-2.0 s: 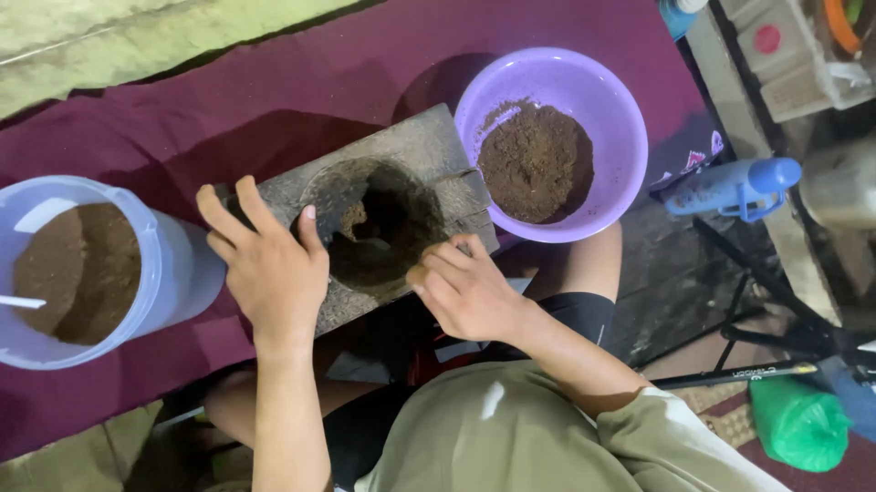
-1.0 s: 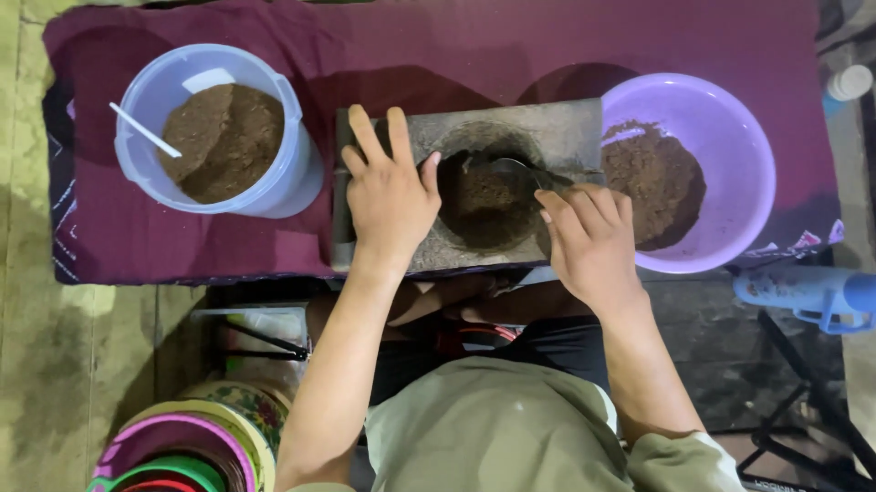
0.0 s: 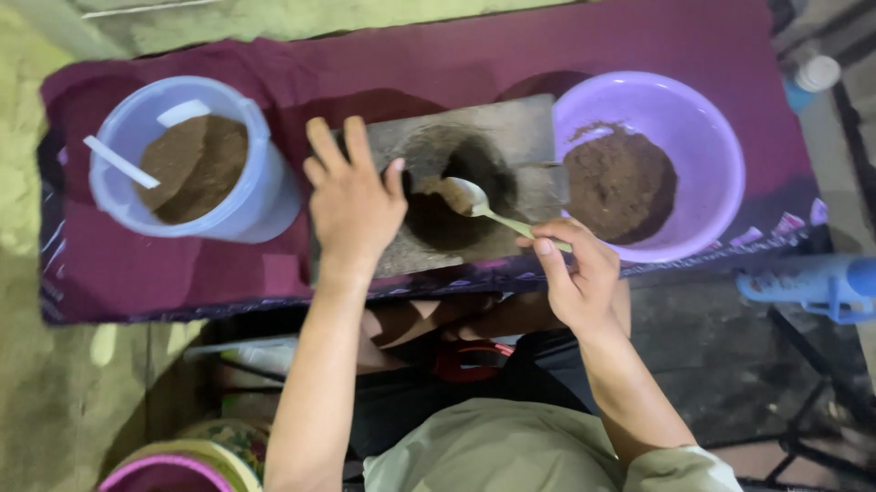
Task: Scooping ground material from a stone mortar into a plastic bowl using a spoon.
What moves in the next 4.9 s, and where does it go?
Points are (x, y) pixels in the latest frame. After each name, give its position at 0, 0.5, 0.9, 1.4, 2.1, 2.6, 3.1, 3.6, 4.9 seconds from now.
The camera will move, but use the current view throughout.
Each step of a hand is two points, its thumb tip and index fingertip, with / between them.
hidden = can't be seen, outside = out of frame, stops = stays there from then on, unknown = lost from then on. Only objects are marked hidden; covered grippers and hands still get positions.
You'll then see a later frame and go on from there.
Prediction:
metal spoon: (498, 219) (652, 176) (665, 157) (491, 213) (475, 162) (455, 217) (477, 212) (647, 180) (445, 171)
right hand: (538, 240)/(529, 233) (680, 204)/(669, 201) (667, 198)/(665, 189) (507, 252)/(504, 242) (497, 196)/(488, 181) (461, 224)/(469, 224) (502, 230)/(498, 217) (703, 201)/(681, 194) (465, 193)/(456, 189)

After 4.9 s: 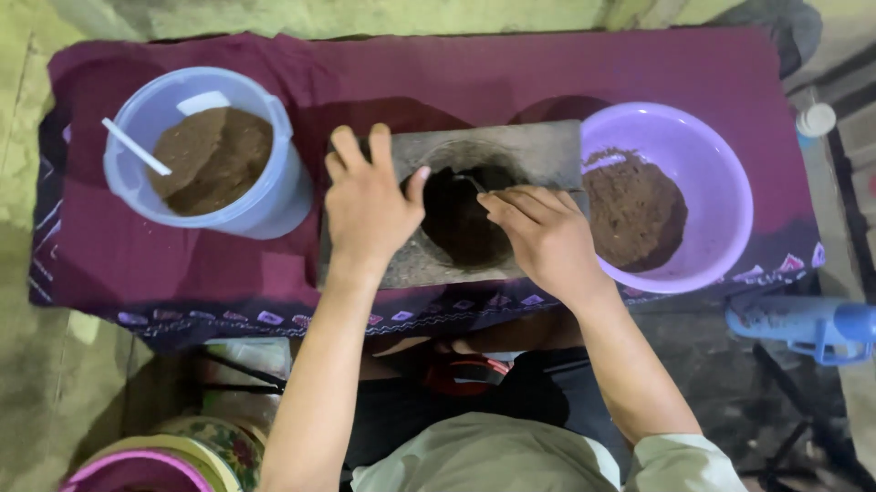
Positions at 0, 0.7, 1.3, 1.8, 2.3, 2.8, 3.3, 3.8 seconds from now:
metal spoon: (478, 187) (474, 240) (554, 222) (688, 189) (689, 177) (471, 239) (473, 248) (493, 227)
right hand: (496, 211)/(487, 206) (488, 249)/(485, 244) (605, 228)/(599, 227) (721, 199)/(712, 199) (690, 197)/(694, 192) (489, 262)/(487, 255) (500, 250)/(494, 252) (513, 228)/(511, 229)

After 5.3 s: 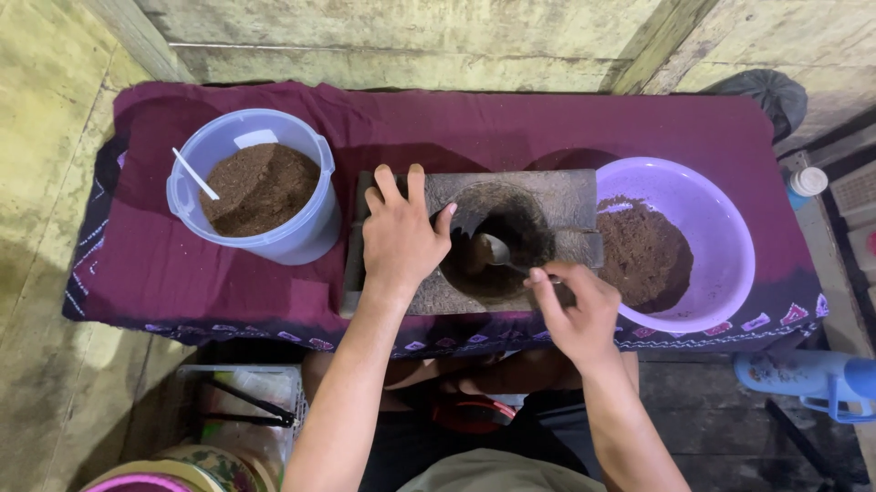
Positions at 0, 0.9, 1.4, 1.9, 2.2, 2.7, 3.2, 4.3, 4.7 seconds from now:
metal spoon: (517, 268) (702, 224) (739, 208) (631, 238) (492, 280) (495, 280) (523, 246) (515, 255) (638, 233)
right hand: (533, 272)/(537, 276) (727, 242)/(726, 244) (738, 234)/(741, 234) (671, 273)/(669, 269) (506, 290)/(505, 291) (507, 282)/(513, 286) (534, 259)/(539, 260) (538, 265)/(532, 268) (687, 255)/(670, 263)

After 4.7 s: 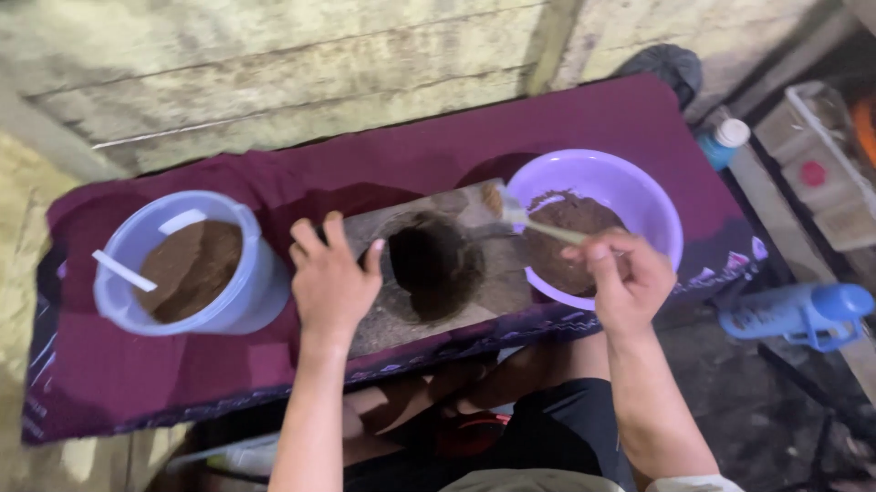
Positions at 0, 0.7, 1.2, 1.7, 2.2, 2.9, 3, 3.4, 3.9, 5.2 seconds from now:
metal spoon: (545, 228) (595, 210) (427, 297) (427, 282) (414, 276) (442, 252) (442, 252) (428, 296) (451, 272) (425, 295)
right hand: (590, 240)/(581, 249) (604, 250)/(603, 251) (430, 307)/(431, 306) (441, 278)/(442, 282) (420, 291)/(422, 291) (464, 275)/(458, 267) (468, 276)/(459, 267) (438, 308)/(438, 323) (481, 271)/(472, 282) (450, 309)/(448, 310)

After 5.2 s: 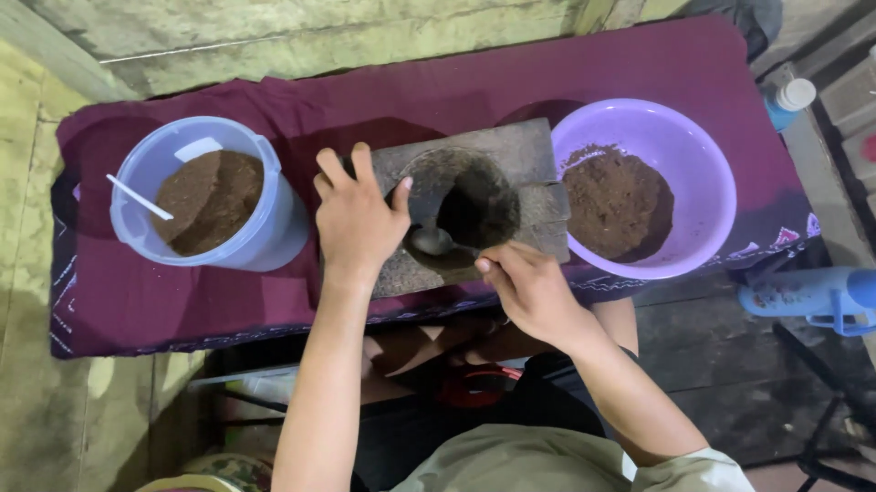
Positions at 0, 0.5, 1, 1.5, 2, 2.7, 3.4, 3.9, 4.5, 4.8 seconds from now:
metal spoon: (458, 247) (463, 246) (484, 215) (483, 192) (455, 241) (508, 224) (676, 165) (457, 257) (466, 254) (451, 246)
right hand: (484, 264)/(482, 266) (492, 251)/(499, 264) (516, 215)/(510, 217) (515, 211)/(503, 204) (472, 258)/(470, 266) (564, 218)/(546, 239) (676, 204)/(675, 208) (468, 273)/(463, 276) (477, 261)/(485, 274) (467, 261)/(466, 271)

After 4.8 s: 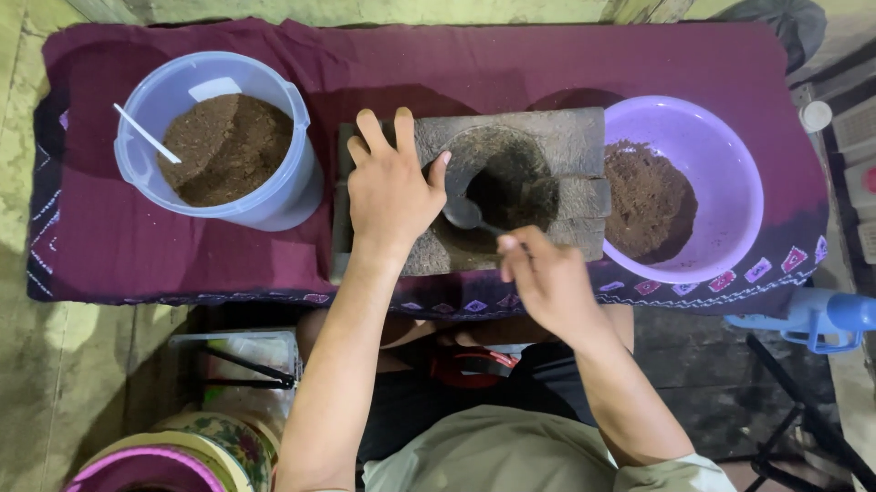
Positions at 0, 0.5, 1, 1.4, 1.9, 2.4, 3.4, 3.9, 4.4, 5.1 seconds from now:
metal spoon: (487, 227) (518, 174) (485, 189) (491, 206) (507, 216) (493, 233) (733, 182) (743, 167) (502, 221) (492, 208)
right hand: (504, 244)/(500, 254) (540, 200)/(538, 166) (502, 222)/(492, 207) (513, 230)/(503, 225) (515, 235)/(518, 232) (497, 249)/(505, 248) (720, 198)/(733, 201) (749, 203)/(755, 201) (507, 226)/(512, 219) (493, 218)/(503, 213)

